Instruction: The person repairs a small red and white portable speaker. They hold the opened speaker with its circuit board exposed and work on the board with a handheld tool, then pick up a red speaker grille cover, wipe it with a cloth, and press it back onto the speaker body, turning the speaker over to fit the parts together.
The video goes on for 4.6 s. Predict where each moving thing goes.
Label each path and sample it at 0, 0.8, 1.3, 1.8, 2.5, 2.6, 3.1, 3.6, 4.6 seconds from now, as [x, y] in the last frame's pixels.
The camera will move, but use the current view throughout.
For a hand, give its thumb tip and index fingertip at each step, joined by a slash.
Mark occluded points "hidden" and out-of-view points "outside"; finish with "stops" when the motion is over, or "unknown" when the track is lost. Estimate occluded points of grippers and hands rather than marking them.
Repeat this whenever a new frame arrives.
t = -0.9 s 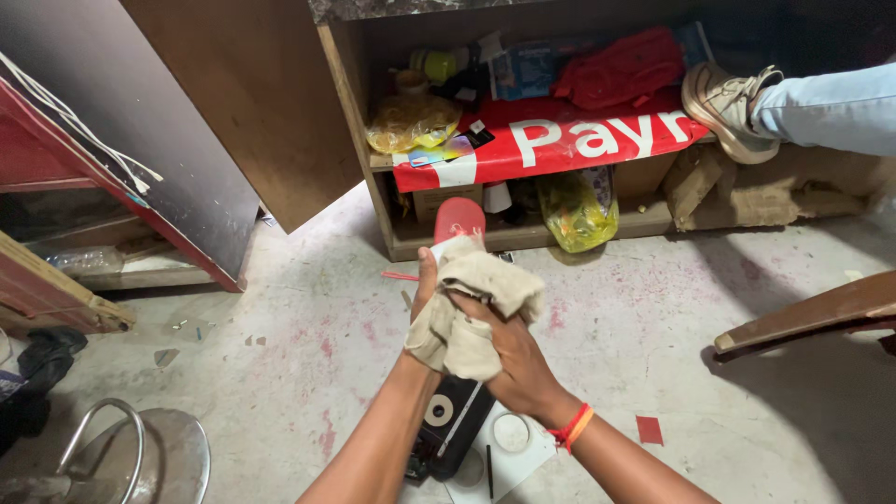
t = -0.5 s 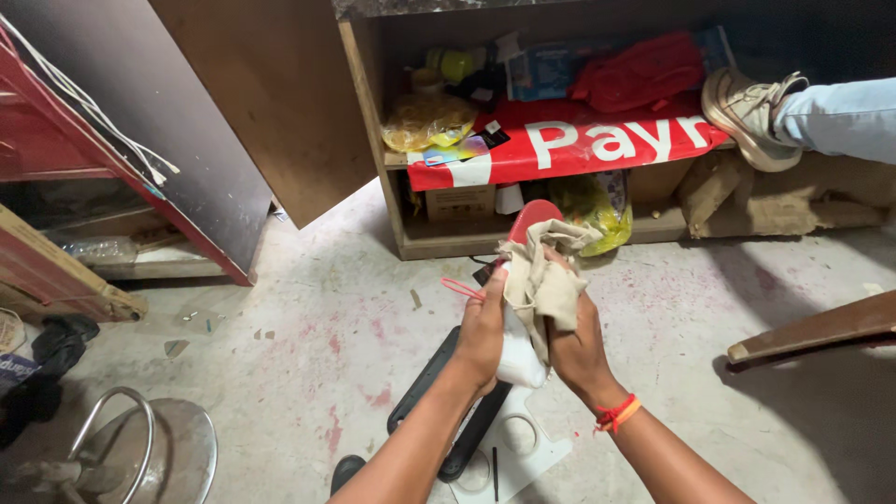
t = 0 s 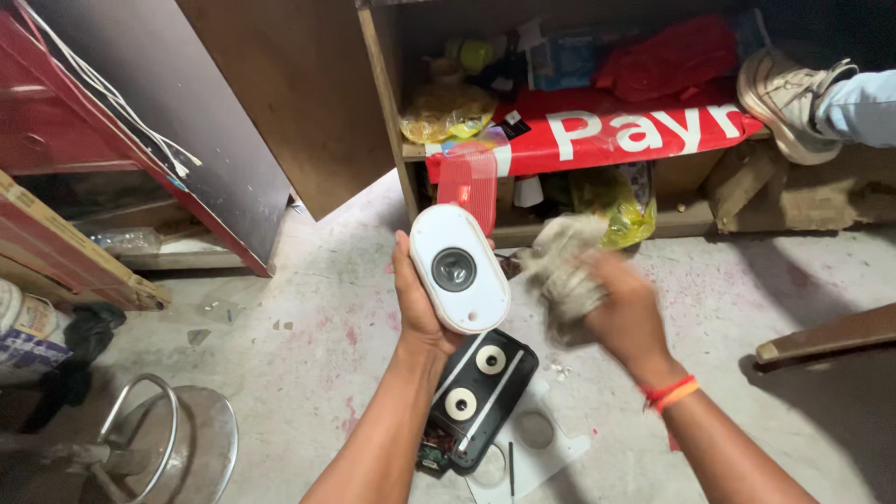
red and white portable speaker: [459, 269] [493, 270] [491, 275] [488, 282] [533, 308] [541, 306] [539, 282] [557, 277] [523, 274]
red oval speaker grille cover: [468, 189] [509, 195] [499, 187] [520, 187] [530, 220] [529, 224] [487, 239] [500, 228] [581, 249]
beige cloth: [566, 272] [477, 300] [604, 266] [641, 259] [583, 247] [577, 269] [545, 353] [551, 348] [610, 295]
left hand: [398, 230]/[469, 219] [451, 236]/[501, 216] [430, 233]/[489, 211] [433, 226]/[504, 203] [506, 253]/[541, 256] [508, 256]/[535, 245] [455, 248]/[491, 241] [465, 244]/[502, 232] [493, 257]/[540, 261]
right hand: [583, 294]/[582, 251] [489, 362]/[490, 299] [622, 278]/[660, 237] [642, 271]/[676, 228] [540, 304]/[541, 248] [551, 295]/[552, 240] [577, 277]/[555, 268] [591, 274]/[575, 267] [639, 240]/[626, 235]

